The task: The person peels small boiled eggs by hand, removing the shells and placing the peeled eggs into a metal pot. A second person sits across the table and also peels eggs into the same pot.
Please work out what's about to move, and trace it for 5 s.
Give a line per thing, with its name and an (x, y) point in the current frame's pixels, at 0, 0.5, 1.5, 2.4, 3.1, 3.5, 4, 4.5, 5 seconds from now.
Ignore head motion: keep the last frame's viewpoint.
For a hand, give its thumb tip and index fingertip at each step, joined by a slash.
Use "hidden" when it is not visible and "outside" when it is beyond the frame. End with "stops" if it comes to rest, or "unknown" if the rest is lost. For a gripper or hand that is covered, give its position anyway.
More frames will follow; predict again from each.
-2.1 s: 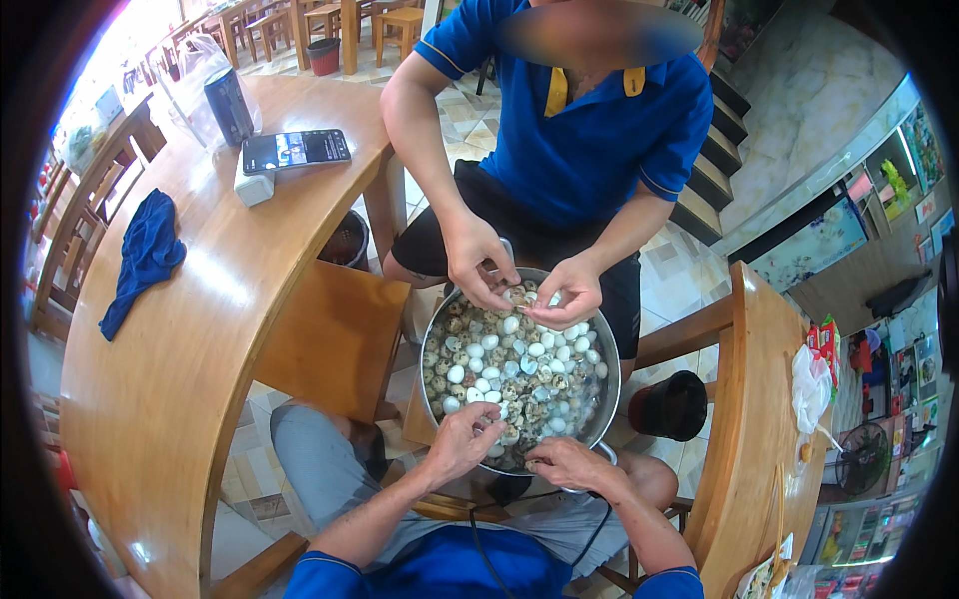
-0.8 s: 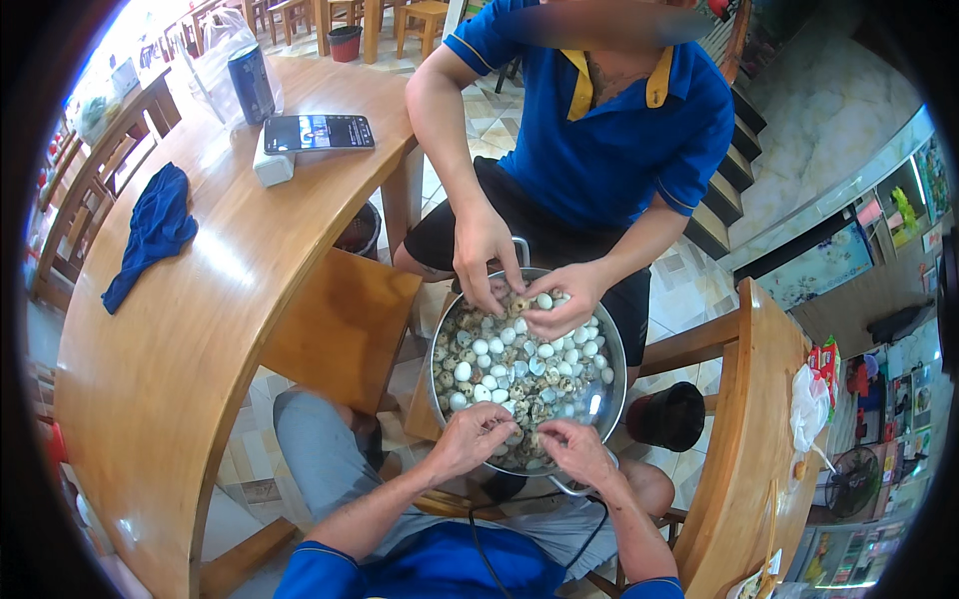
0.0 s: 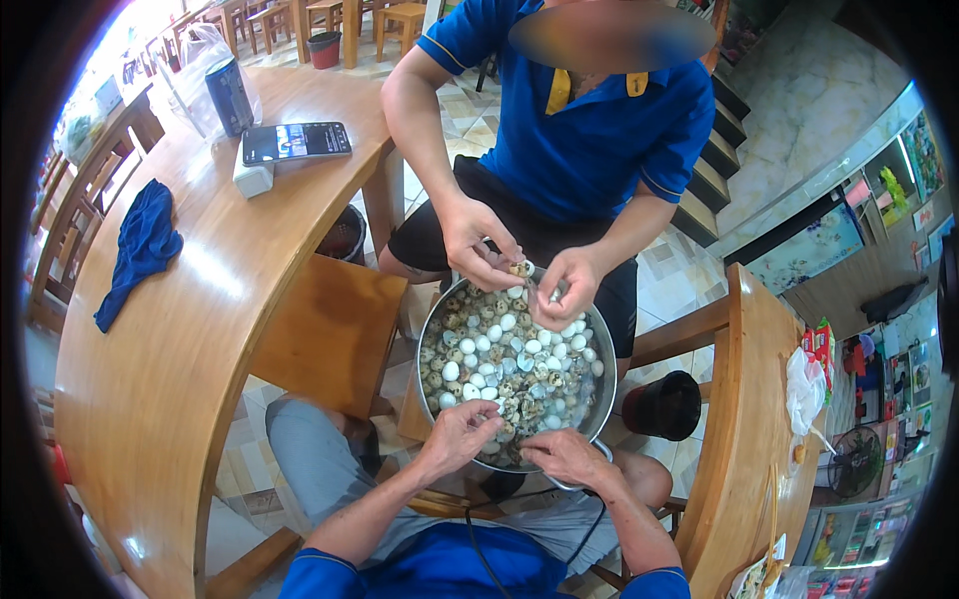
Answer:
small speckled quail egg: (526, 457) (505, 412) (501, 418) (498, 417) stops
right hand: (529, 455)/(523, 448) (513, 414)/(509, 401) (497, 431)/(504, 405) stops

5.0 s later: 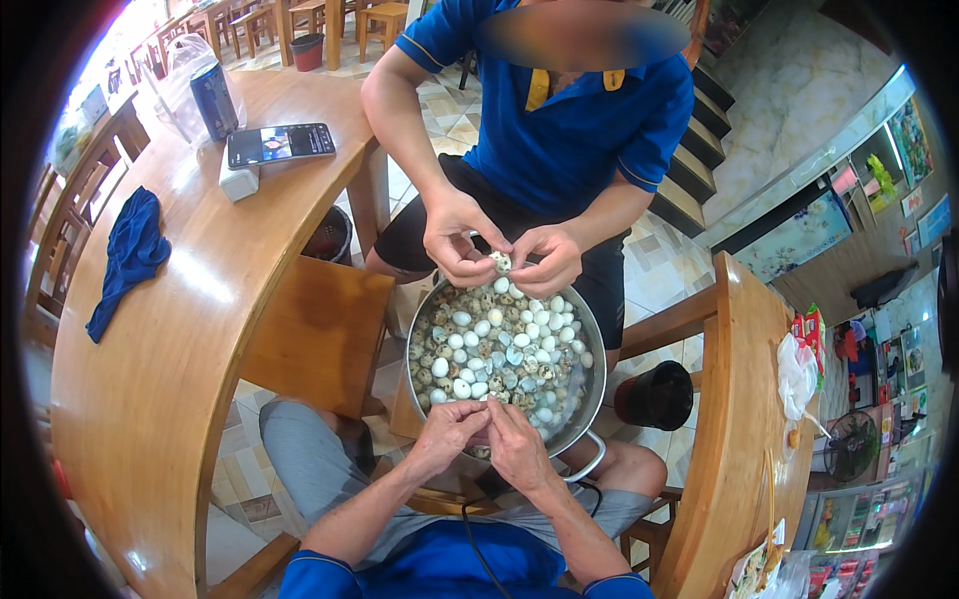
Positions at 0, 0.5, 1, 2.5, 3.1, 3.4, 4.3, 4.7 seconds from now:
right hand: (491, 425)/(491, 397) (491, 424)/(493, 396) (492, 428)/(493, 401) (494, 423)/(501, 396) (503, 420)/(509, 399) (508, 415)/(509, 401) (509, 412)/(511, 414) (510, 416)/(512, 411)

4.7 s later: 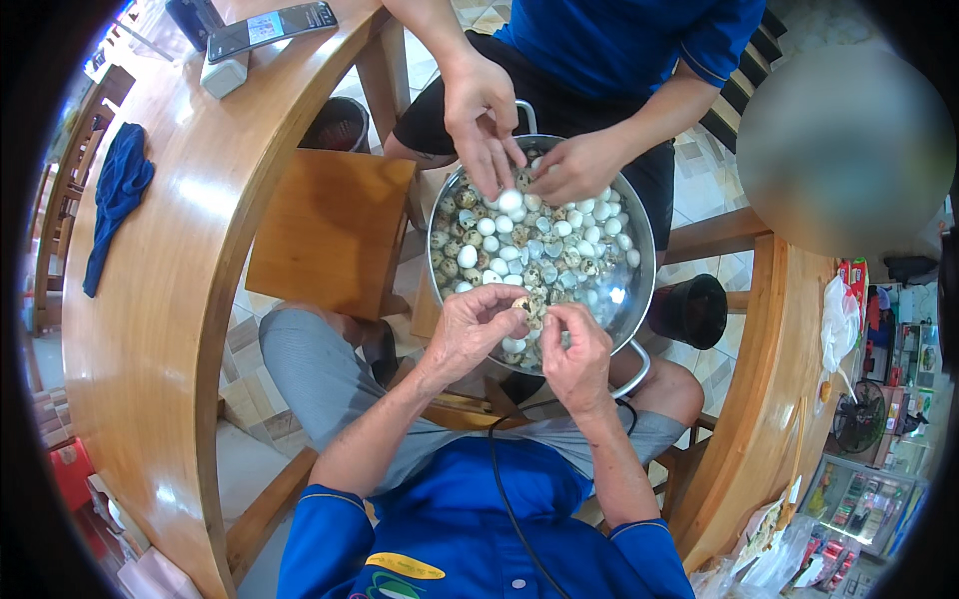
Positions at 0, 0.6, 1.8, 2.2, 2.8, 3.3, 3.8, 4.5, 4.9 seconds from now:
left hand: (521, 313)/(527, 297) (523, 319)/(524, 302) (526, 322)/(528, 306) (528, 313)/(528, 301) (537, 314)/(534, 293) (540, 309)/(535, 294) (536, 316)/(535, 304) (519, 314)/(531, 305) (521, 315)/(527, 312)
right hand: (548, 317)/(551, 312) (539, 323)/(540, 317) (538, 325)/(542, 329) (546, 324)/(550, 315) (546, 318)/(545, 316) (550, 314)/(551, 313) (548, 319)/(547, 326) (549, 327)/(551, 305) (533, 332)/(535, 314)

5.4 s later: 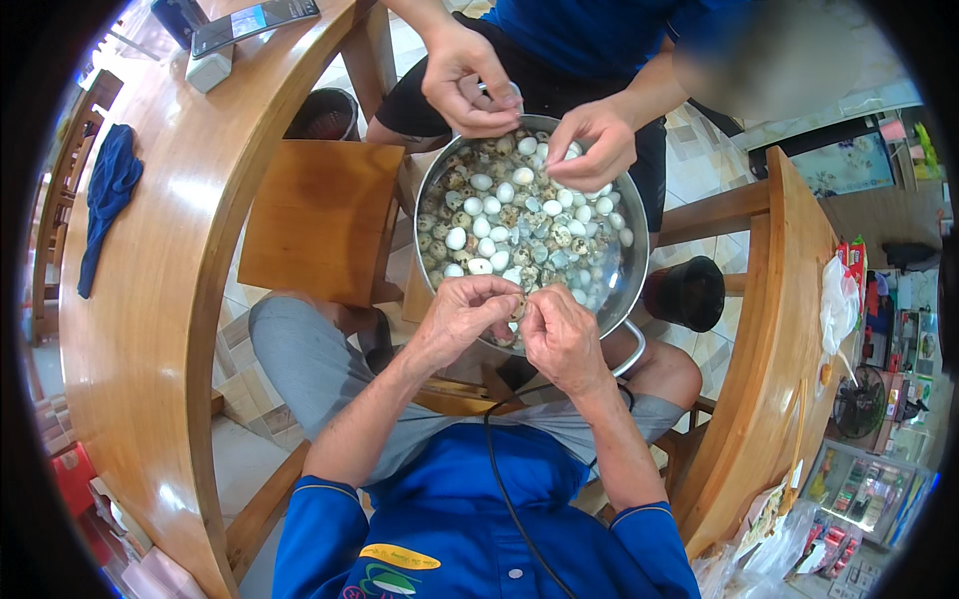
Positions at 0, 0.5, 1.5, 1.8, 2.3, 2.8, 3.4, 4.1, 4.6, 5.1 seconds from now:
small speckled quail egg: (520, 305) (517, 304) (528, 305) (512, 296) (515, 291) (530, 285) (524, 299) (517, 290) (522, 297) (512, 299)
left hand: (512, 300)/(521, 297) (501, 295)/(514, 290) (520, 293)/(529, 293) (499, 290)/(518, 282) (511, 296)/(519, 282) (534, 290)/(533, 281) (511, 297)/(521, 277) (508, 292)/(516, 273) (511, 296)/(518, 280) (512, 304)/(522, 284)
right hand: (531, 310)/(535, 310) (540, 307)/(538, 292) (546, 304)/(541, 302) (544, 308)/(541, 299) (529, 304)/(532, 286) (547, 288)/(543, 283) (539, 294)/(541, 293) (535, 300)/(534, 284) (540, 289)/(542, 290) (556, 285)/(556, 278)

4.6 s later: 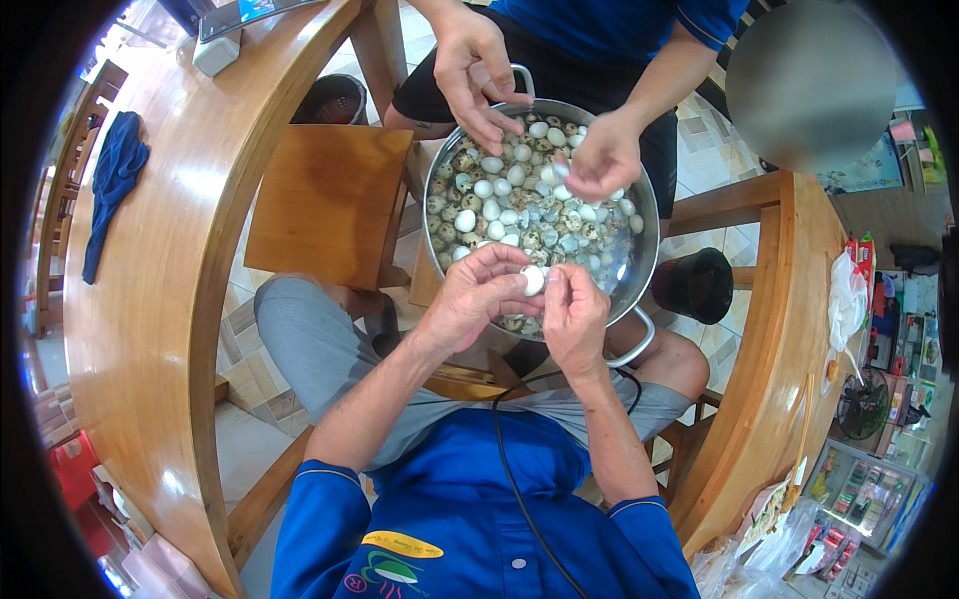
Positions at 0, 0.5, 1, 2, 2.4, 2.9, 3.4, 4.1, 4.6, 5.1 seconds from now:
left hand: (521, 278)/(528, 262) (522, 287)/(532, 267) (527, 288)/(535, 274) (514, 264)/(523, 263) (518, 270)/(525, 272) (527, 285)/(526, 284) (531, 303)/(534, 284) (482, 223)/(480, 223) (515, 250)/(512, 231) (522, 253)/(517, 236)
right hand: (551, 272)/(552, 274) (566, 269)/(566, 262) (541, 281)/(542, 274) (592, 279)/(594, 265) (531, 296)/(536, 277) (538, 296)/(540, 285) (582, 265)/(585, 262) (489, 220)/(491, 209) (530, 240)/(523, 232) (535, 254)/(534, 245)

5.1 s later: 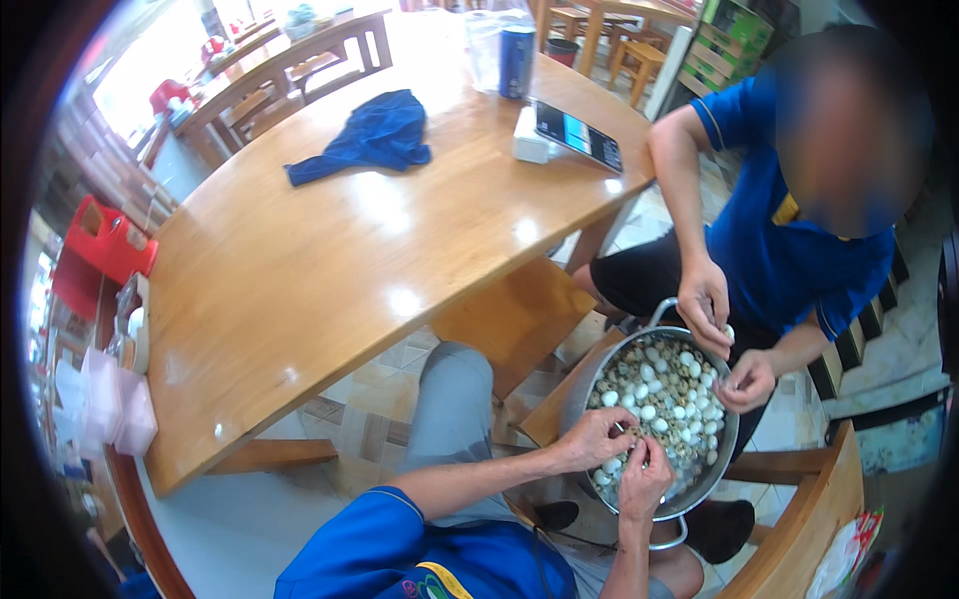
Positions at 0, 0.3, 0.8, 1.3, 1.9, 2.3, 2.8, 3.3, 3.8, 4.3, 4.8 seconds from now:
small speckled quail egg: (635, 433) (637, 435) (628, 444) stops
left hand: (633, 439)/(634, 425) (634, 441)/(636, 425) (623, 448)/(630, 439) stops
right hand: (640, 444)/(642, 437) (639, 446)/(642, 445) (635, 455)/(640, 454) (631, 456)/(640, 444) (631, 461)/(636, 449) (629, 456)/(636, 448) (632, 458)/(635, 456) (641, 462)/(643, 458) (634, 457)/(642, 448) (637, 457)/(636, 457) (633, 453)/(634, 452)

